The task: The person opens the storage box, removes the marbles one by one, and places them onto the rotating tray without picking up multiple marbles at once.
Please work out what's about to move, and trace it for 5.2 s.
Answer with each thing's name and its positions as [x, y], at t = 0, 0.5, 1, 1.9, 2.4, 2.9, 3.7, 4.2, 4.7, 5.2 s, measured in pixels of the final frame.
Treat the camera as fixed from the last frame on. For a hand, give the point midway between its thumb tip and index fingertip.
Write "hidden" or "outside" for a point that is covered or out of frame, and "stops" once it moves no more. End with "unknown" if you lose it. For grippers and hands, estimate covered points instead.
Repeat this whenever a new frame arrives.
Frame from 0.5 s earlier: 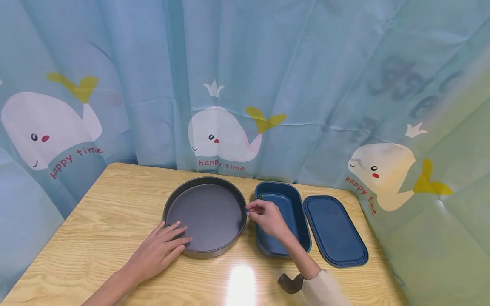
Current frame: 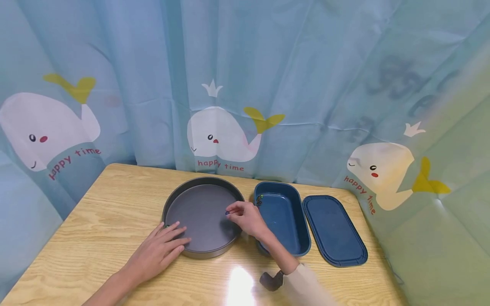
blue glass marble: [227, 213] [214, 215] [210, 212] [210, 213] [210, 212] [211, 212] [168, 221] stops
right hand: [226, 215] [213, 216] [211, 215] [211, 215] [210, 216] [210, 216] [213, 213] [226, 203] [249, 194] [260, 194]

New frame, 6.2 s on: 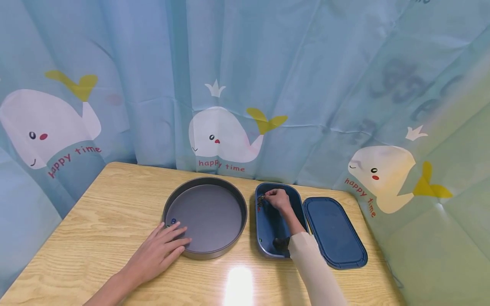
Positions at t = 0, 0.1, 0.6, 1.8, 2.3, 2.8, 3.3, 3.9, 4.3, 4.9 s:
yellow-green glass marble: [263, 198] [263, 198] [262, 197] [267, 191] [246, 190] [229, 195] [219, 202] [213, 209] stops
right hand: [265, 198] [265, 198] [264, 199] [266, 191] [245, 190] [228, 196] [217, 203] [212, 211] stops

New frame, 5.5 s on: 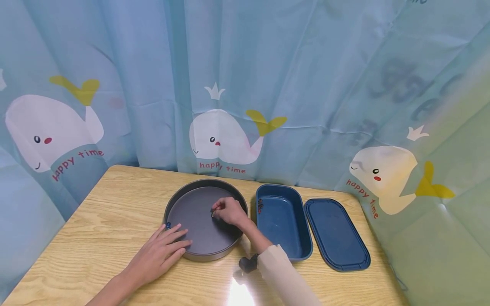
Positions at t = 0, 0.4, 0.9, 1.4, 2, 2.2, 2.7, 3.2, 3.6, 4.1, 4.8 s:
yellow-green glass marble: [213, 213] [172, 218] stops
dark amber glass marble: hidden hidden hidden hidden hidden hidden hidden [263, 204] [262, 204] [264, 203] [260, 192]
right hand: [213, 213] [219, 200] [243, 190] [260, 196] [266, 200] [266, 202] [264, 203] [264, 205] [264, 205] [266, 204] [260, 192]

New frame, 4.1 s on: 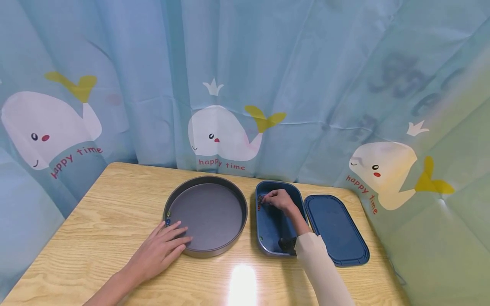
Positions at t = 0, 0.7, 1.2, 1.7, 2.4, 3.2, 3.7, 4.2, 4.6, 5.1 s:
dark amber glass marble: [263, 200] [260, 188] [235, 190] [222, 196] [214, 207] [213, 208] [213, 208] [213, 208] [213, 208] [169, 218]
right hand: [265, 200] [260, 189] [234, 190] [221, 197] [214, 207] [212, 210] [212, 210] [213, 209] [215, 205] [224, 194]

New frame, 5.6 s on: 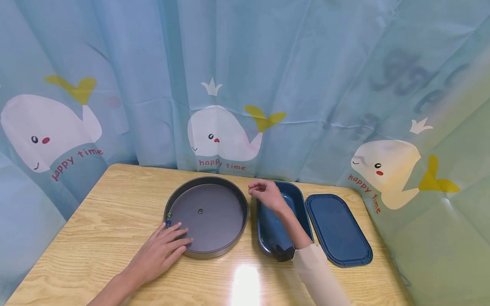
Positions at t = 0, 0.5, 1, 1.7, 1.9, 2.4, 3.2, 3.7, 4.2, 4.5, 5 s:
dark glass marble: hidden hidden hidden [262, 199] [262, 199] [261, 198] [264, 195] [259, 187] [237, 185] [230, 190] [219, 199]
right hand: [249, 190] [261, 192] [263, 197] [263, 198] [263, 198] [262, 198] [264, 195] [257, 186] [237, 185] [228, 190] [217, 199]

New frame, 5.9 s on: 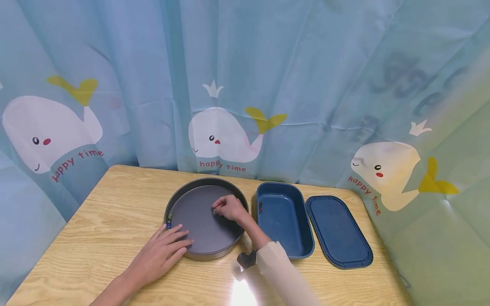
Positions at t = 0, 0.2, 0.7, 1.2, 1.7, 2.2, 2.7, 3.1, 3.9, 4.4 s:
right hand: [214, 211] [213, 212] [213, 212] [213, 213] [212, 212] [216, 207] [225, 197] [242, 194] [261, 197] [264, 202]

